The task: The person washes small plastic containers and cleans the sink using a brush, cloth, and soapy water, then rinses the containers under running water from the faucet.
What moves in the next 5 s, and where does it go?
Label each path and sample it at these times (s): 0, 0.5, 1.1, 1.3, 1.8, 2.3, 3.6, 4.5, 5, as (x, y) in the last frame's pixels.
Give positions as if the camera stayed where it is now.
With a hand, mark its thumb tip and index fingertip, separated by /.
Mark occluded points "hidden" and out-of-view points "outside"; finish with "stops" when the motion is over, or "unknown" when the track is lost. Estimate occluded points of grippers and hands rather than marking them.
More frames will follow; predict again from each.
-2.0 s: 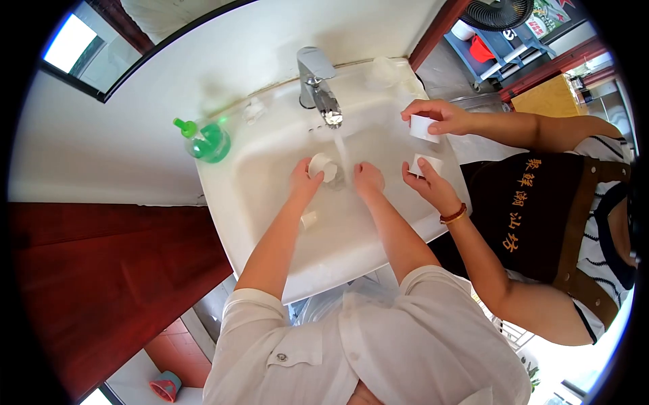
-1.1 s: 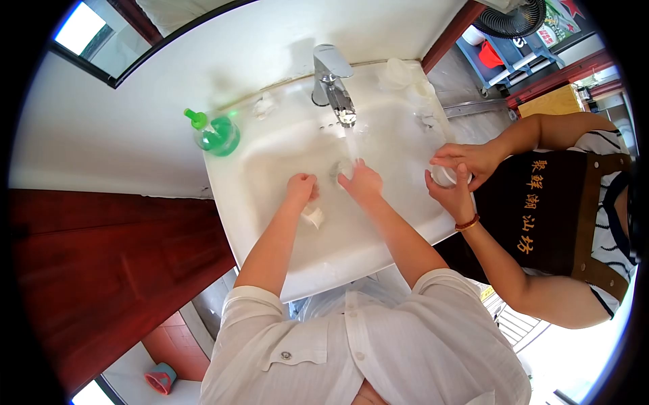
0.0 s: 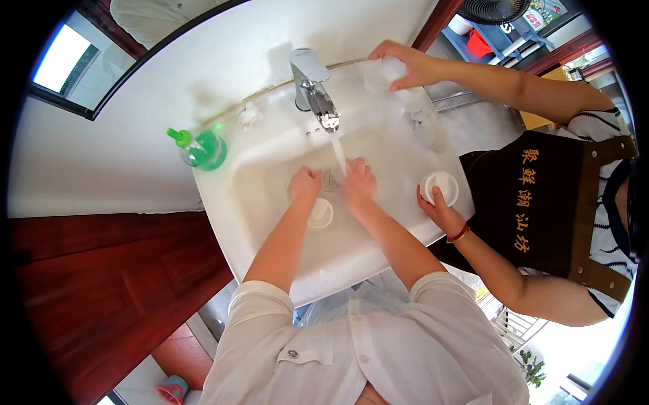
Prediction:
small white notched plastic cup: (406, 87) (406, 87) (406, 87) (406, 87) (406, 87) (406, 87) (406, 87) (400, 81) (374, 119)
left hand: (324, 173)/(308, 175) (327, 202)/(306, 171) (337, 189)/(322, 162) (328, 186)/(322, 159) (334, 184)/(317, 166) (350, 184)/(342, 162) (312, 191)/(312, 165) (311, 195)/(312, 170) (326, 192)/(313, 170)
right hand: (337, 192)/(343, 166) (332, 184)/(339, 166) (368, 175)/(376, 155) (362, 187)/(364, 169) (351, 183)/(354, 166) (366, 178)/(370, 160) (339, 175)/(337, 152) (388, 95)/(396, 86) (349, 179)/(343, 167)

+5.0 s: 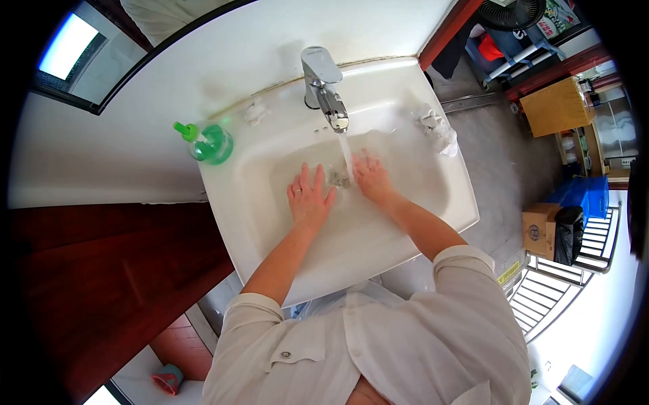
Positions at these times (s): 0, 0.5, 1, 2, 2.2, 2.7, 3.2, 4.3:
small white plastic cup: hidden hidden hidden (345, 206) (345, 206) (345, 206) hidden (314, 170)
small white plastic cup: hidden hidden (321, 188) (321, 220) (320, 221) (316, 222) (315, 225) (327, 238)
small white notched plastic cup: (384, 122) (347, 176) (380, 172) (381, 188) stops
left hand: (332, 190)/(320, 168) (334, 194)/(332, 178) (317, 184)/(305, 168) (324, 207)/(318, 203) (324, 207)/(318, 204) (321, 208)/(315, 204) (322, 226)/(310, 204) (324, 170)/(304, 153)
right hand: (354, 178)/(349, 166) (355, 172)/(354, 164) (345, 179)/(345, 157) (341, 168)/(342, 172) (333, 172)/(335, 176) (335, 182)/(333, 180) (333, 216)/(333, 195) (339, 154)/(337, 166)

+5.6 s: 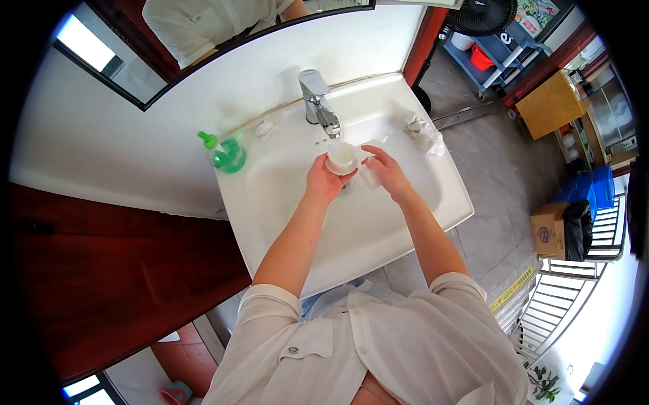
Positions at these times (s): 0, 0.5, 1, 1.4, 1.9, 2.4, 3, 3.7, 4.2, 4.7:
small white plastic cup: (342, 158) (339, 160) (337, 160) (337, 154) (332, 153) (337, 154) (341, 161) (333, 153) (295, 176) (328, 183)
small white notched plastic cup: (371, 172) (362, 168) (355, 170) (356, 168) (355, 175) (356, 176) (358, 176) (360, 170) (324, 153) (335, 148)
left hand: (325, 154)/(339, 148) (323, 151)/(340, 153) (324, 155)/(344, 158) (324, 142)/(336, 145) (320, 148)/(337, 152) (326, 151)/(342, 154) (328, 151)/(337, 155) (318, 141)/(325, 149) (281, 157)/(286, 159) (330, 154)/(332, 160)
right hand: (369, 161)/(363, 151) (347, 176)/(356, 151) (345, 159)/(353, 149) (353, 143)/(346, 159) (344, 164)/(354, 150) (342, 167)/(354, 146) (354, 149)/(347, 169) (376, 141)/(357, 158) (334, 140)/(320, 144) (350, 134)/(339, 138)

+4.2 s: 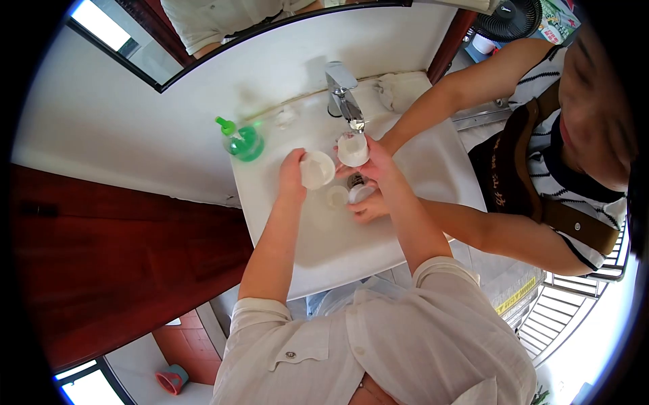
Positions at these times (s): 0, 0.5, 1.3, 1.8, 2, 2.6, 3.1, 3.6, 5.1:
small white plastic cup: (315, 170) (348, 179) (348, 183) (337, 181) (342, 182) (348, 173) (333, 174) (339, 182) (303, 228)
small white notched plastic cup: (353, 150) (362, 148) (365, 146) (354, 148) (364, 153) (371, 150) (353, 147) (352, 149) (353, 232)
left hand: (301, 149)/(306, 152) (352, 150)/(352, 155) (351, 148)/(354, 152) (347, 155)/(342, 135) (354, 157)/(353, 142) (356, 142)/(357, 139) (335, 142)/(342, 139) (346, 153)/(340, 139) (308, 232)/(318, 218)
right hand: (356, 136)/(341, 138) (372, 131)/(360, 134) (373, 139)/(356, 142) (365, 143)/(355, 141) (374, 150)/(364, 150) (388, 153)/(379, 153) (373, 151)/(366, 151) (366, 135)/(350, 139) (345, 245)/(366, 213)

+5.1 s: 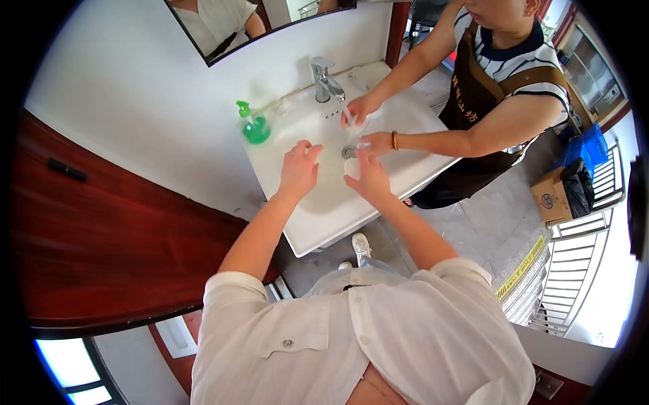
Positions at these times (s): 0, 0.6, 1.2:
small white plastic cup: (312, 162) (311, 172) (324, 170)
small white notched plastic cup: (352, 168) (347, 179) (327, 172)
left hand: (317, 166)/(323, 150) (313, 177)/(309, 158) (327, 164)/(324, 162)
right hand: (348, 180)/(359, 151) (342, 191)/(354, 161) (318, 186)/(324, 148)

